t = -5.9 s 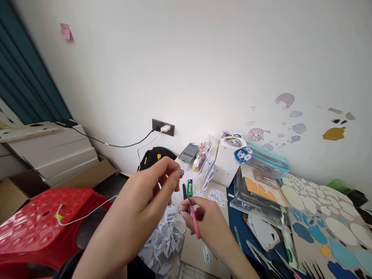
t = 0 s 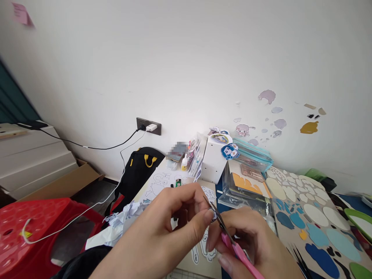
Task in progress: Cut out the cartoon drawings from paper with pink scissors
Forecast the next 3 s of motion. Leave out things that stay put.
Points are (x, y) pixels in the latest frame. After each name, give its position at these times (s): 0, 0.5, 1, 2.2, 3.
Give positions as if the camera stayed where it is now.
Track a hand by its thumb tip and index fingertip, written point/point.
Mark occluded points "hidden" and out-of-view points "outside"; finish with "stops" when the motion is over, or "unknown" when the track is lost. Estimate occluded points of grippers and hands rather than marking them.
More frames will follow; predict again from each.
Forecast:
pink scissors: (240, 234) (247, 228) (214, 195) (222, 212) (237, 237)
small cartoon paper cutout: (213, 215) (209, 204) (216, 182) (213, 186) (220, 211)
left hand: (215, 210)/(210, 231) (213, 202)/(204, 221) (217, 180)/(220, 192) (211, 179)/(212, 195) (221, 204)/(216, 225)

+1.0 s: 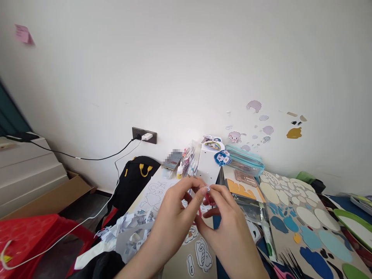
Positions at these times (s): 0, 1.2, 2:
pink scissors: (207, 201) (212, 217) (225, 240)
small cartoon paper cutout: (208, 189) (203, 193) (208, 215)
left hand: (208, 187)/(211, 198) (200, 186)/(202, 201) (209, 208)/(205, 229)
right hand: (201, 213)/(196, 193) (221, 249)/(199, 225) outside/(213, 247)

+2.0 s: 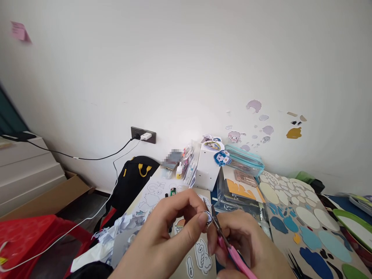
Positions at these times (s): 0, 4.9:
small cartoon paper cutout: (208, 217) (200, 223)
left hand: (209, 210)/(204, 231) (202, 216)/(193, 241)

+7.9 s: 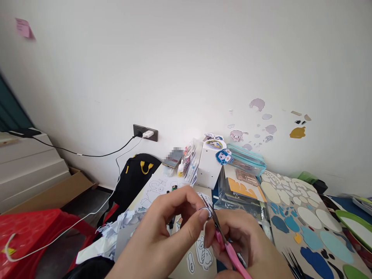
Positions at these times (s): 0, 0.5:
small cartoon paper cutout: (207, 212) (208, 220)
left hand: (214, 209)/(207, 227) (211, 216)/(204, 236)
right hand: outside/(205, 241) outside/(204, 257)

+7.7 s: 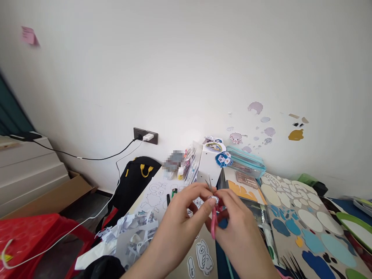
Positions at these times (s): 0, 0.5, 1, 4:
pink scissors: (214, 211) (205, 196) (210, 210) hidden
small cartoon paper cutout: (214, 199) (201, 180) (205, 191) (207, 223)
left hand: (215, 198)/(218, 211) (205, 180)/(207, 189) (209, 192)/(211, 203) (210, 221)/(204, 242)
right hand: (216, 211)/(208, 200) (215, 210)/(212, 193) (220, 236)/(194, 229) unknown

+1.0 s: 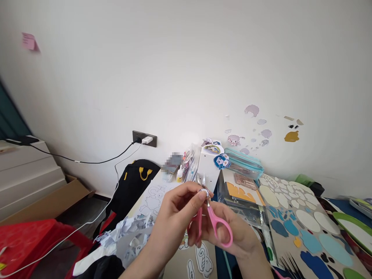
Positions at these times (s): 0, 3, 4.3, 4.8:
small cartoon paper cutout: (204, 192) (205, 223) stops
left hand: (207, 193)/(209, 204) (208, 220)/(203, 241) (207, 219)/(201, 245) (207, 218)/(201, 236)

